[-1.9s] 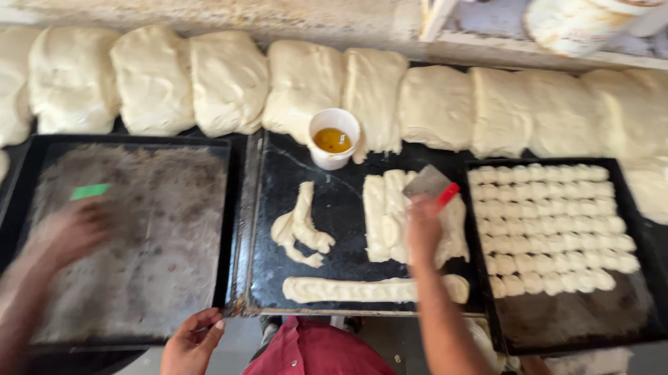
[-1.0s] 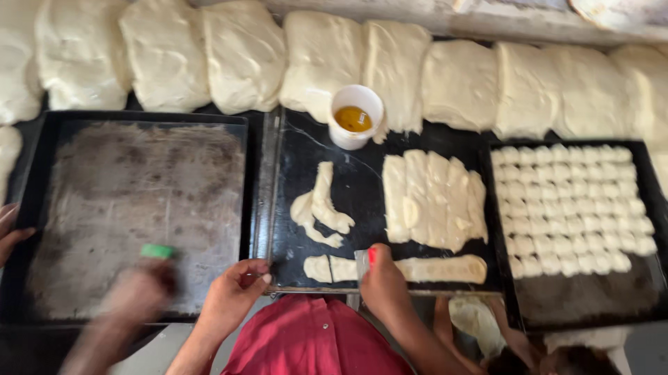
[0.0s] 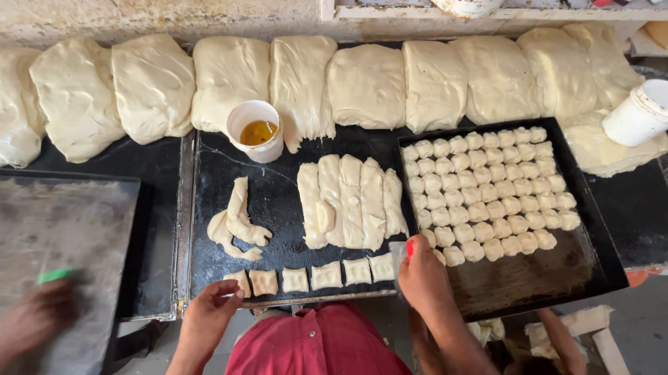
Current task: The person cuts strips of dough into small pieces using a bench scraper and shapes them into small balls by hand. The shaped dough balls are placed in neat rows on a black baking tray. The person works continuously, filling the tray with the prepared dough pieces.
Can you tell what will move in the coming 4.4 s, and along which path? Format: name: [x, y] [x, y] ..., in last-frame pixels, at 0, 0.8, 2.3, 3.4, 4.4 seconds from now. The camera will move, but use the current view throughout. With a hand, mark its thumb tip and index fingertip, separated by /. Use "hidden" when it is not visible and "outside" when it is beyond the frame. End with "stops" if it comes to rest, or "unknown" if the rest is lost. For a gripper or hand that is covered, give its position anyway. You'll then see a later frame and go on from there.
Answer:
bench scraper with red handle: [402, 256] [330, 168] [314, 170] stops
small dough piece: [238, 283] [246, 269] [336, 261] [356, 267] [535, 246]
left hand: [241, 298]/[236, 289] [246, 278]/[240, 264] [339, 271]/[345, 258] [359, 280]/[357, 240] [319, 259]/[327, 252]
right hand: [406, 261]/[410, 247] [377, 189]/[388, 173] [342, 261]/[347, 241] [369, 262]/[375, 261] [556, 255]/[574, 242]

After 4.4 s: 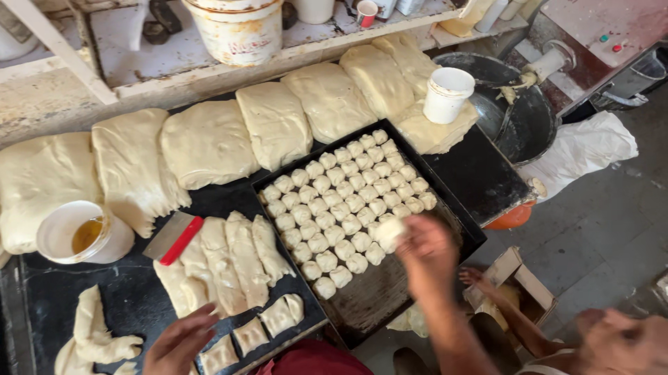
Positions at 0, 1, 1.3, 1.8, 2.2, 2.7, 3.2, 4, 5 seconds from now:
small dough piece: [390, 233] [423, 221] stops
small dough piece: [125, 370] outside [154, 374] [224, 339] [197, 349] [187, 349] [212, 328] [223, 323] [452, 205]
left hand: [202, 336]/[210, 323] outside [176, 369]/[167, 356] [238, 346]/[226, 322] [216, 341]/[223, 324] [206, 348]/[203, 331] [226, 331]/[219, 334] [225, 333]/[228, 310] [188, 348]/[190, 345]
right hand: [397, 239]/[407, 221] [248, 292]/[247, 281] [250, 289]/[247, 281] [238, 327]/[239, 314] [219, 356]/[207, 351] [225, 334]/[214, 328] outside [241, 358]/[227, 336] [464, 196]/[467, 200]

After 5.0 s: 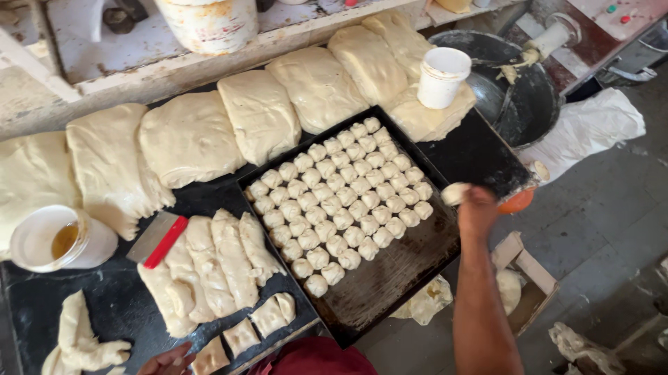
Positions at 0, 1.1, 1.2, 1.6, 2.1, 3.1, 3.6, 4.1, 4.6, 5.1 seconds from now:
small dough piece: [455, 194] [436, 202] stops
small dough piece: hidden [169, 358] [176, 352] [194, 334] [185, 346] [215, 327] [207, 339] [213, 335] [329, 296] [337, 296]
left hand: [185, 344]/[187, 340] [181, 361]/[181, 339] [187, 357]/[183, 336] [207, 334]/[198, 321] [205, 342]/[205, 321] [217, 331]/[207, 340] [203, 364]/[181, 324] [207, 340]/[212, 317] [206, 338]/[210, 327] [207, 357]/[192, 340]
right hand: [467, 184]/[471, 188] [217, 293]/[210, 286] [205, 280]/[203, 267] [207, 321]/[199, 318] [196, 368]/[189, 348] outside [206, 329]/[218, 320] [202, 367]/[193, 361] [333, 307]/[337, 293] [348, 283]/[347, 278]

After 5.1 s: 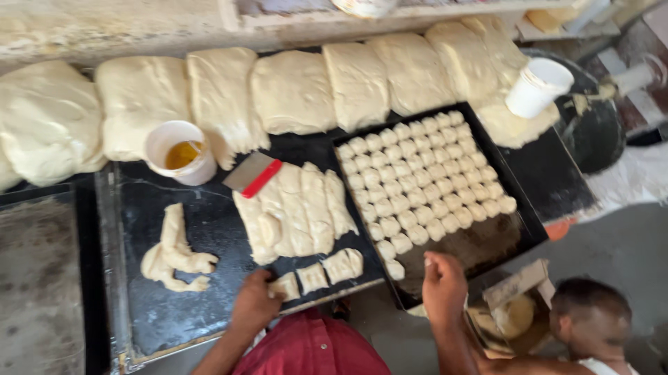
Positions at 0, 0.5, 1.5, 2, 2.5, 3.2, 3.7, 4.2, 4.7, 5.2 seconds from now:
small dough piece: [284, 286] [301, 285] [306, 282] [302, 272] [314, 272] [393, 284] [411, 295] stops
small dough piece: [312, 277] [312, 277] [312, 277] [312, 277] [312, 277] [312, 277] [312, 277] [315, 293] [312, 284] [312, 279]
left hand: [281, 293]/[269, 275] [289, 298]/[282, 276] [299, 308]/[287, 264] [301, 299]/[299, 261] [321, 281]/[318, 264] [277, 282]/[289, 265] [293, 284]/[297, 274] [295, 298]/[287, 281] [311, 286]/[310, 277] [331, 283]/[326, 272]
right hand: [430, 261]/[429, 256] [318, 268]/[309, 268] [300, 282]/[304, 271] [359, 248]/[343, 245] [326, 295]/[325, 281] [403, 292]/[411, 271] [444, 261]/[442, 261] [315, 294]/[319, 285] [319, 287]/[323, 275] [333, 274]/[323, 267]

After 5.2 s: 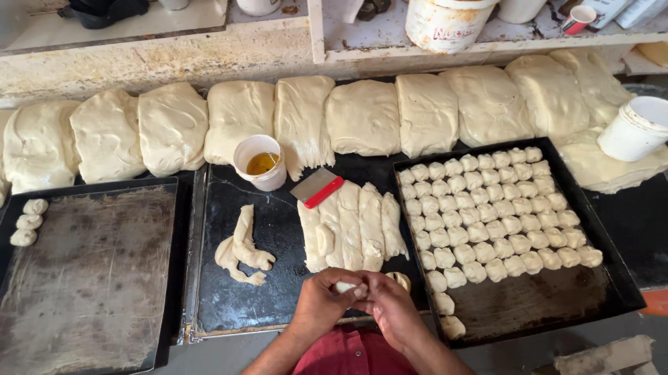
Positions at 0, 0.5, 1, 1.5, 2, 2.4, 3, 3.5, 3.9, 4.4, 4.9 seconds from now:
small dough piece: [348, 288] [330, 285] [341, 294] [348, 289] [459, 294] [463, 299] stops
small dough piece: [399, 281] [399, 281] [399, 281] [399, 281] [399, 281] [399, 281] [363, 299] [356, 299] [365, 292] [351, 294] [345, 293]
left hand: [362, 291]/[359, 281] [324, 292]/[319, 292] [336, 310]/[332, 271] [340, 293]/[346, 279] [309, 270]/[312, 255] [330, 286]/[330, 273] [330, 302]/[329, 288] [354, 300]/[349, 289] [364, 293]/[370, 278] [337, 310]/[342, 274] [344, 312]/[342, 284]
right hand: [366, 284]/[359, 276] [337, 352]/[344, 348] [349, 284]/[356, 282] [350, 305]/[347, 297] [460, 301]/[472, 287] [505, 279]/[502, 275] [365, 308]/[361, 303] [362, 294]/[368, 293] [382, 303]/[381, 288] [346, 295]/[350, 286] [396, 298]/[384, 295]

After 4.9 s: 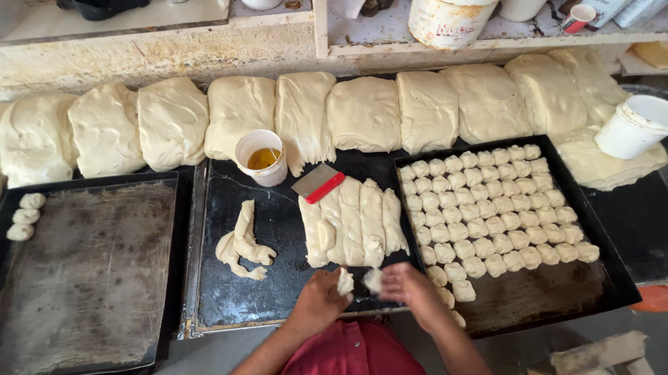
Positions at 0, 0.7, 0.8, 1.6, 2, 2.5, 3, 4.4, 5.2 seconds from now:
small dough piece: [345, 282] [348, 282] [345, 278] [364, 278] [360, 286] [501, 308] [474, 311] stops
small dough scrap: [374, 280] [373, 271] [373, 271] [373, 271] [373, 271] [373, 271] [373, 271] [385, 271] [359, 287]
oblong dough scrap: [399, 275] [399, 275] [399, 275] [399, 275] [399, 275] [399, 275] [399, 275] [345, 284] [345, 285]
left hand: [345, 301]/[342, 273] [336, 277]/[350, 271] [335, 272]/[343, 266] [354, 272]/[363, 266] [345, 291]/[363, 281] [303, 278]/[309, 271] [326, 284]/[330, 277] [343, 282]/[344, 274] [340, 290]/[339, 270]
right hand: [396, 284]/[385, 282] [353, 299]/[347, 280] [345, 299]/[340, 281] [371, 300]/[372, 282] [358, 293]/[362, 269] [505, 311]/[513, 307] [492, 258]/[493, 255] [393, 273]/[388, 262] [349, 303]/[343, 294]

